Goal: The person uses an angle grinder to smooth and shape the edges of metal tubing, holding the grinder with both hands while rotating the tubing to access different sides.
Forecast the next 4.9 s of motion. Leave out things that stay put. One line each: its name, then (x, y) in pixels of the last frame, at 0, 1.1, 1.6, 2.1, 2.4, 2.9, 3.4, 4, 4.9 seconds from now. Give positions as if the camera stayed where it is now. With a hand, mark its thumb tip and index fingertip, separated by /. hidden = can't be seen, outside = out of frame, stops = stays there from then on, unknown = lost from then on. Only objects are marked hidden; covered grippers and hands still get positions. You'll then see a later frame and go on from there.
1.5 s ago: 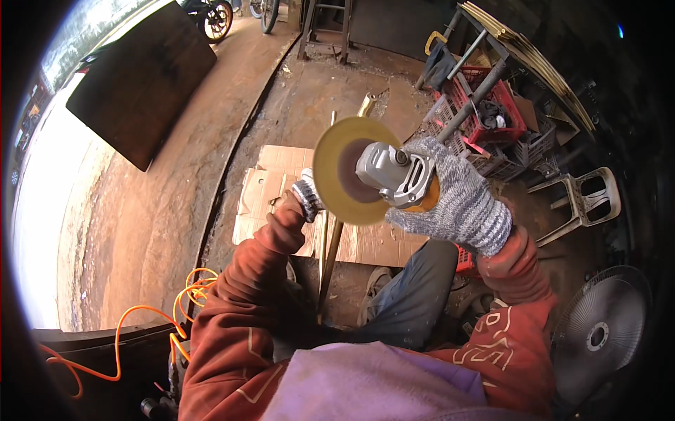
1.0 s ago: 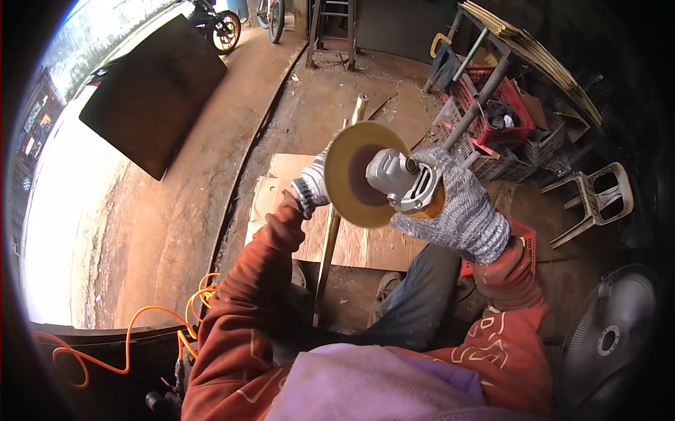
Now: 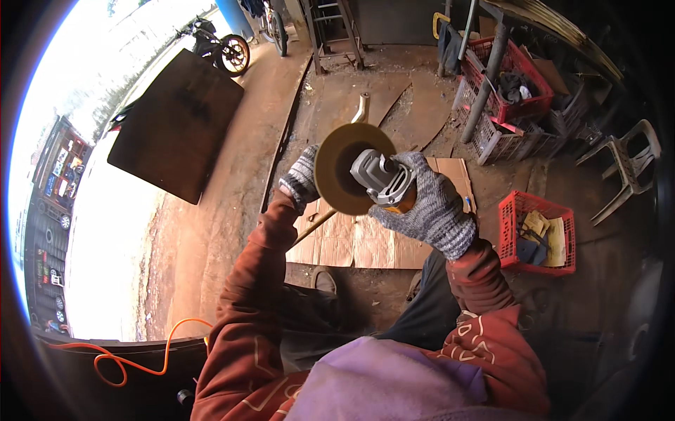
brass-colored metal tube frame: (329, 214) (337, 209) (332, 212) (327, 213) (327, 213) (320, 219) (325, 215) (332, 211) (323, 167)
right hand: (376, 212)/(395, 160) (390, 203)/(408, 155) (381, 200)/(395, 152) (381, 205)/(395, 157) (381, 209)/(397, 158) (377, 214)/(394, 160) (379, 210)/(398, 159) (383, 205)/(401, 156) (382, 202)/(406, 154)

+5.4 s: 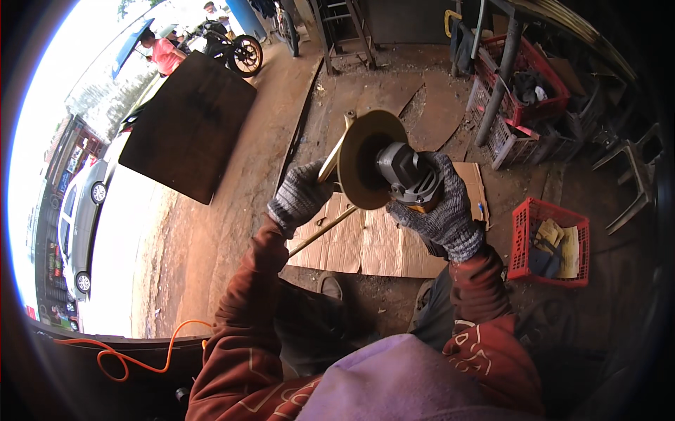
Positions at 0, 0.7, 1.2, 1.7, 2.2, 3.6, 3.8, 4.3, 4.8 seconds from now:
yellow angle grinder with sanding disc: (403, 173) (410, 168) (410, 170) (408, 174) (378, 189) (432, 176) (442, 166) (478, 183) (478, 178)
brass-colored metal tube frame: (329, 168) (358, 184) (354, 183) (354, 187) (325, 225) (369, 170) (365, 180) (389, 182) (367, 189)
left hand: (332, 181)/(341, 162) (339, 187)/(351, 165) (339, 185)/(352, 161) (338, 184)/(352, 162) (330, 182)/(337, 164) (370, 156)/(373, 117) (376, 159)/(378, 116) (407, 154)/(396, 113) (382, 147)/(368, 121)
right hand: (389, 209)/(414, 161) (399, 204)/(416, 162) (404, 200)/(420, 157) (403, 205)/(417, 164) (376, 224)/(393, 172) (414, 212)/(443, 165) (426, 198)/(455, 156) (483, 171)/(505, 144) (480, 166)/(500, 136)

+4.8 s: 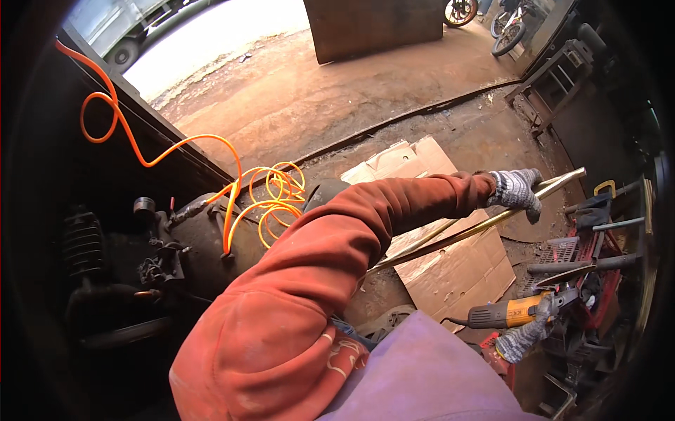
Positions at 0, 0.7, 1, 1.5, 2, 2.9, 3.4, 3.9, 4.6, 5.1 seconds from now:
yellow angle grinder with sanding disc: (536, 305) (549, 257) (539, 256) (539, 252) (532, 252) (527, 248) (544, 247) (543, 244) (526, 280) (533, 271)
brass-colored metal tube frame: (487, 223) (475, 224) (478, 230) (473, 234) (450, 224) (447, 229) (460, 245) (472, 262) (451, 284) (460, 284)
left hand: (533, 222)/(537, 191) (505, 225)/(512, 176) (510, 238)/(524, 194) (510, 234)/(523, 209) (504, 188)/(508, 190) (505, 189)/(509, 191) unknown
right hand: (547, 303)/(568, 302) (522, 271)/(560, 258) (512, 271)/(550, 260) (514, 269)/(547, 255) (507, 270)/(543, 253) (501, 266)/(542, 251) (516, 266)/(563, 251) (514, 267)/(565, 251) (504, 311)/(544, 282) (509, 305)/(557, 273)

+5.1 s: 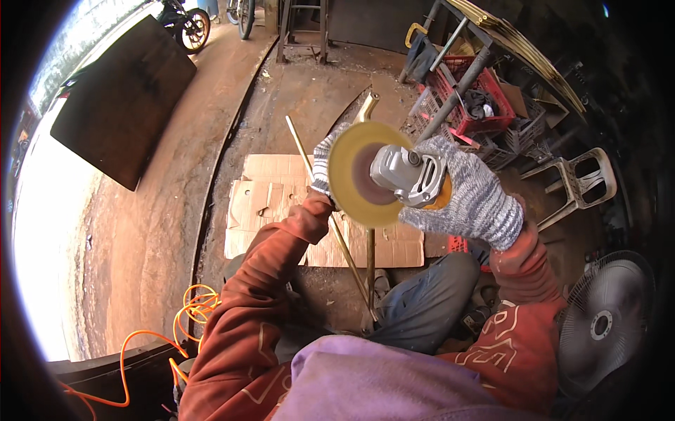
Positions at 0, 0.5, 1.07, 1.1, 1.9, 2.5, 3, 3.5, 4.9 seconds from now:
yellow angle grinder with sanding disc: (399, 176) (410, 175) (407, 178) (407, 179) (419, 179) (414, 191) (406, 186) (406, 176) (421, 192)
brass-colored metal tube frame: (370, 234) (378, 231) (385, 234) (386, 235) (384, 234) (363, 239) (358, 236) (346, 223) (328, 153)
left hand: (355, 140)/(362, 137) (358, 138)/(365, 132) (362, 143)/(369, 137) (363, 144)/(370, 137) (355, 134)/(368, 146) (344, 128)/(353, 153) (347, 131)/(358, 147) (355, 150)/(352, 135) (332, 121)/(330, 110)
right hand: (410, 217)/(420, 152) (424, 214)/(436, 150) (417, 223)/(431, 154) (416, 225)/(430, 155) (427, 222)/(440, 158) (422, 231)/(433, 166) (417, 229)/(424, 163) (413, 224)/(422, 157) (447, 160)/(429, 163)

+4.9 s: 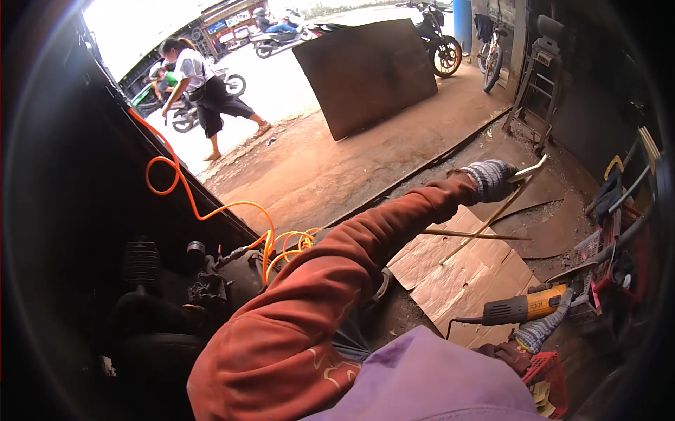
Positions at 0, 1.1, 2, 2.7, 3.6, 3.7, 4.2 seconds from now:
yellow angle grinder with sanding disc: (533, 304) (544, 280) (524, 243) (523, 241) (531, 236) (530, 234) (520, 239)
brass-colored metal tube frame: (495, 215) (513, 230) (497, 190) (498, 188) (501, 185) (498, 184) (495, 176)
left hand: (512, 192)/(515, 184) (499, 181)/(488, 184) (491, 184)/(480, 186) (493, 183)/(479, 188) (490, 180)/(477, 187) (489, 179)/(477, 186) (477, 160)/(468, 177)
right hand: (569, 290)/(556, 286) (521, 287)/(552, 276) (498, 257)/(538, 246) (500, 256)/(539, 244) (510, 251)/(549, 236) (510, 250)/(549, 235) (499, 254)/(534, 238)

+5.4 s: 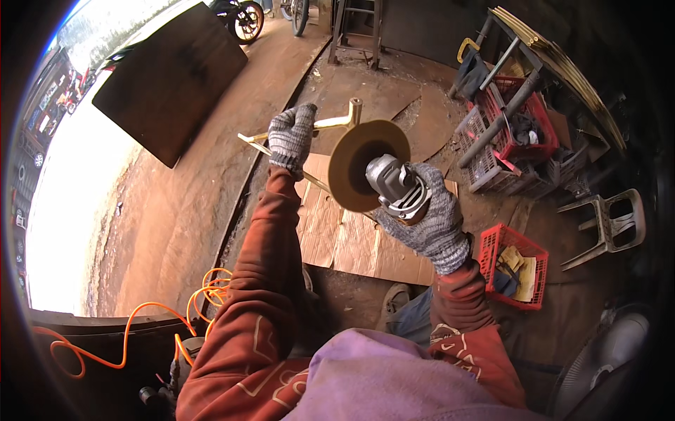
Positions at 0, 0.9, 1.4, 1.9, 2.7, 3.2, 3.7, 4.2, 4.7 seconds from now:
yellow angle grinder with sanding disc: (390, 182) (389, 176) (392, 178) (388, 179) (396, 172) (400, 174) (393, 206) (384, 197) (382, 199)
brass-colored metal tube frame: (319, 181) (325, 185) (326, 183) (325, 182) (338, 191) (339, 191) (331, 185) (354, 219) (354, 221)
left hand: (309, 105)/(313, 117) (320, 102)/(324, 118) (329, 102)/(330, 119) (336, 103)/(337, 120) (333, 104)/(334, 118) (335, 105)/(332, 119) (336, 95)/(339, 113) (344, 95)/(350, 109) (346, 99)/(351, 108)
right hand: (379, 216)/(410, 167) (384, 211)/(413, 164) (389, 209)/(417, 165) (389, 210)/(413, 162) (399, 199)/(423, 158) (404, 201)/(427, 159) (392, 235)/(415, 187) (381, 226)/(404, 179) (384, 229)/(405, 182)

